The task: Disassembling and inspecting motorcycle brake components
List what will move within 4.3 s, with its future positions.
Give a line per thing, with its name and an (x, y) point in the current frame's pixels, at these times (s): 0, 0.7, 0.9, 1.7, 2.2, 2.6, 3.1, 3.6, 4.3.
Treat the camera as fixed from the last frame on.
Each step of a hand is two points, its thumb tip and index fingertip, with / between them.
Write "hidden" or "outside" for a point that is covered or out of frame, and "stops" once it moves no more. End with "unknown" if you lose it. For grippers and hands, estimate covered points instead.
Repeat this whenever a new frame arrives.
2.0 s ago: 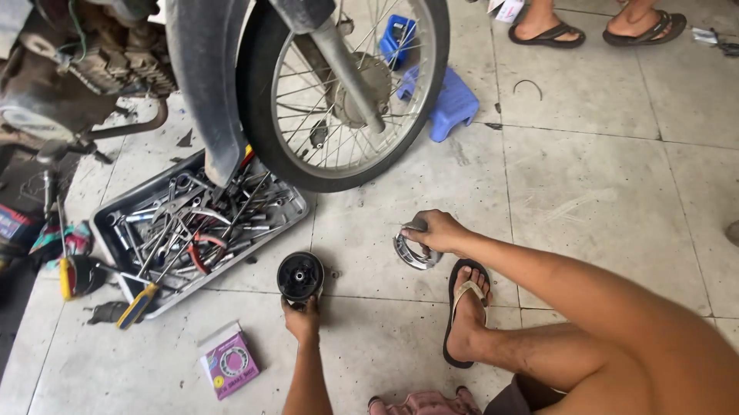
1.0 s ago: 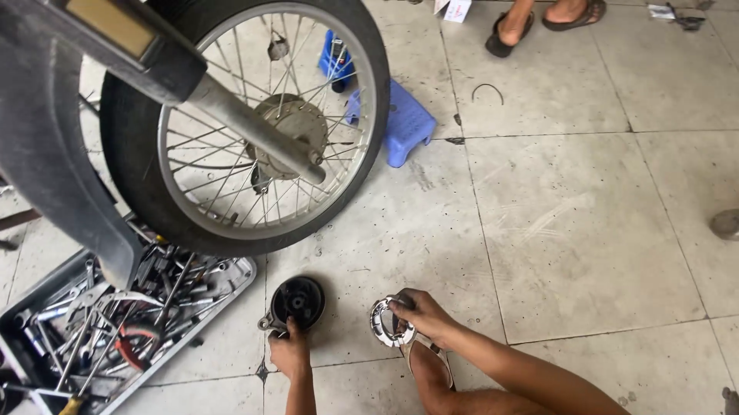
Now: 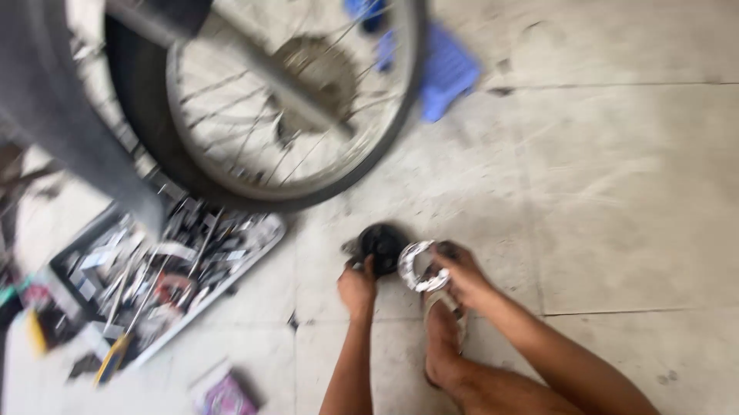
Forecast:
black round brake backing plate: (381, 248) (383, 250) (382, 251) (383, 252) (383, 253) (384, 254) (388, 263) (391, 263) (381, 260)
left hand: (371, 259)/(357, 266) (371, 264)/(355, 271) (370, 262)/(356, 273) (373, 263)/(357, 276) (374, 263)/(359, 273) (377, 265)/(361, 274) (378, 275)/(366, 283) (381, 275)/(369, 283) (370, 273)/(361, 280)

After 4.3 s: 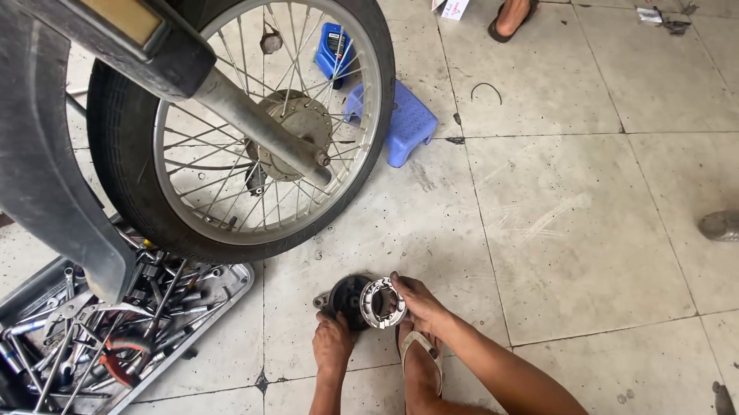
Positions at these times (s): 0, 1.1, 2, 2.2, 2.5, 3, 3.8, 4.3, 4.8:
black round brake backing plate: (349, 301) (361, 312) (366, 312) (362, 303) (361, 300) (362, 304) (371, 315) (376, 316) (381, 316)
silver brake shoe ring: (383, 303) (364, 309) (368, 310) (362, 301) (360, 295) (359, 294) (364, 306) (375, 311) (385, 311)
left hand: (338, 315)/(329, 323) (353, 304)/(352, 284) (359, 307)/(358, 292) (353, 296)/(355, 281) (348, 289)/(349, 272) (347, 291)/(346, 273) (349, 300)/(343, 286) (364, 305)/(357, 294) (379, 340)/(369, 289)
right hand: (392, 275)/(389, 291) (365, 295)/(377, 286) (371, 303)/(372, 295) (362, 296)/(362, 285) (361, 296)/(377, 267) (358, 294)/(374, 267) (356, 298)/(364, 295) (375, 290)/(380, 297) (392, 290)/(392, 297)

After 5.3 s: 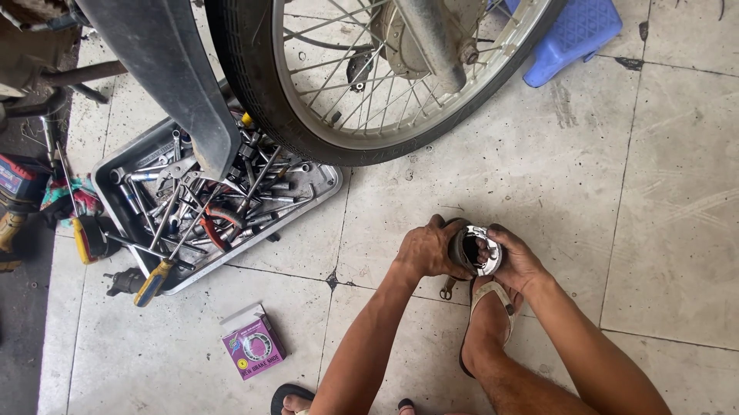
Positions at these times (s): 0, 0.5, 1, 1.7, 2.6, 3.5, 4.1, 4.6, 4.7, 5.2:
black round brake backing plate: (462, 249) (465, 253) (467, 252) (458, 261) (426, 221) (231, 380) outside outside outside outside
silver brake shoe ring: (478, 249) (479, 252) (479, 251) (465, 259) (430, 227) (249, 388) outside outside outside outside
left hand: (469, 278)/(464, 225) (475, 280)/(466, 229) (477, 277)/(465, 229) (464, 293)/(450, 236) (401, 243)/(389, 251) outside/(266, 396) outside outside outside outside
right hand: (492, 234)/(494, 235) (478, 229)/(488, 239) (477, 227)/(487, 239) (481, 225)/(479, 237) (452, 243)/(456, 205) outside/(327, 342) (302, 265)/(307, 250) (183, 287)/(198, 261) (169, 268)/(188, 244) (151, 246)/(142, 249)

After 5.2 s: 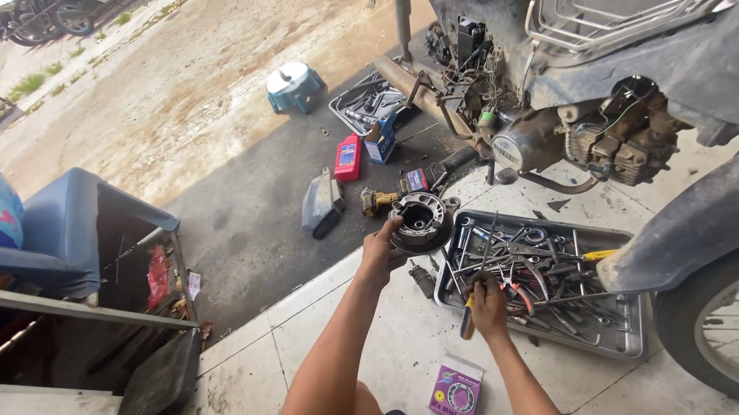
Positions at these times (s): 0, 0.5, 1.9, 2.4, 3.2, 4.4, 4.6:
black round brake backing plate: (420, 226) (432, 234) (481, 254) (508, 268) (454, 338) (517, 296) (518, 295)
silver brake shoe ring: (419, 216) (432, 223) (475, 270) (482, 283) (440, 356) (506, 282) (510, 285)
long screwdriver with yellow and dark blue handle: (475, 290) (524, 331) (695, 389) (734, 397) outside stops
left hand: (397, 221)/(399, 235) (410, 225)/(417, 244) (470, 284)/(474, 240) (470, 289)/(487, 256) (451, 345)/(467, 315) (480, 282)/(489, 246) (484, 277)/(490, 240)
right hand: (476, 283)/(470, 280) (534, 342)/(506, 300) (625, 347)/(586, 301) (638, 359)/(613, 334) (518, 308)/(501, 329) (568, 302)/(557, 325) (571, 290)/(558, 330)

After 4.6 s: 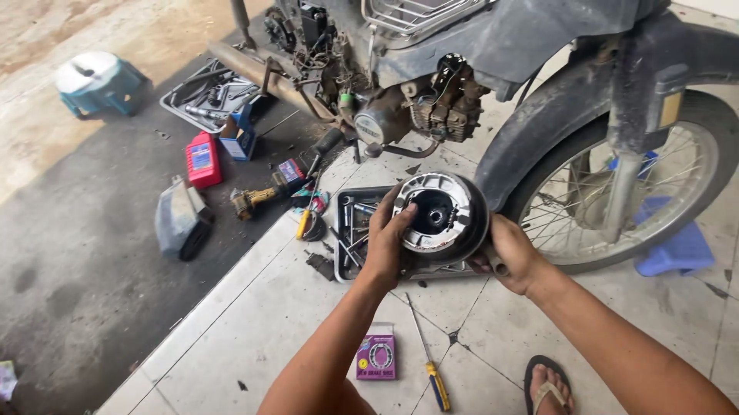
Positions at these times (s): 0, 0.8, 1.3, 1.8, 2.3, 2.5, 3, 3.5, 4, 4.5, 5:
black round brake backing plate: (440, 219) (372, 202) hidden outside outside outside outside outside outside outside outside
silver brake shoe ring: (432, 213) (359, 209) hidden outside outside outside outside outside outside outside outside
left hand: (415, 209)/(407, 183) (328, 197)/(327, 192) unknown
right hand: (474, 205)/(472, 237) (426, 175)/(426, 214) unknown

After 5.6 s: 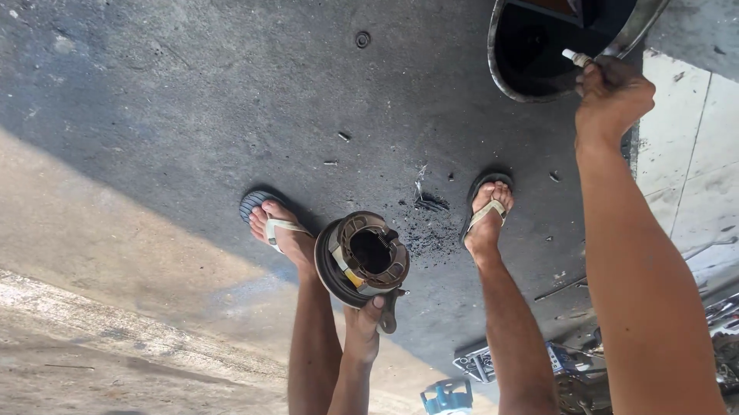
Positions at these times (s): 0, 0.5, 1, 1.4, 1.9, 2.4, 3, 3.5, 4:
black round brake backing plate: (356, 263) (431, 117) (484, 11) (488, 2) (475, 5) (469, 3) outside outside outside
silver brake shoe ring: (371, 252) (455, 109) (511, 5) (515, 1) (506, 4) (499, 0) outside outside outside
spark plug: (581, 60) (599, 14) (576, 24) (564, 13) (543, 16) outside outside outside (511, 2)
left hand: (384, 299)/(377, 266) (463, 158)/(447, 123) (502, 72)/(481, 5) (503, 69)/(492, 4) (495, 72)/(484, 8) (494, 67)/(479, 8) (480, 41)/outside (475, 50)/outside (477, 58)/outside
right hand: (593, 71)/(593, 62) (617, 10)/(616, 8) (608, 10)/outside outside outside outside outside outside outside

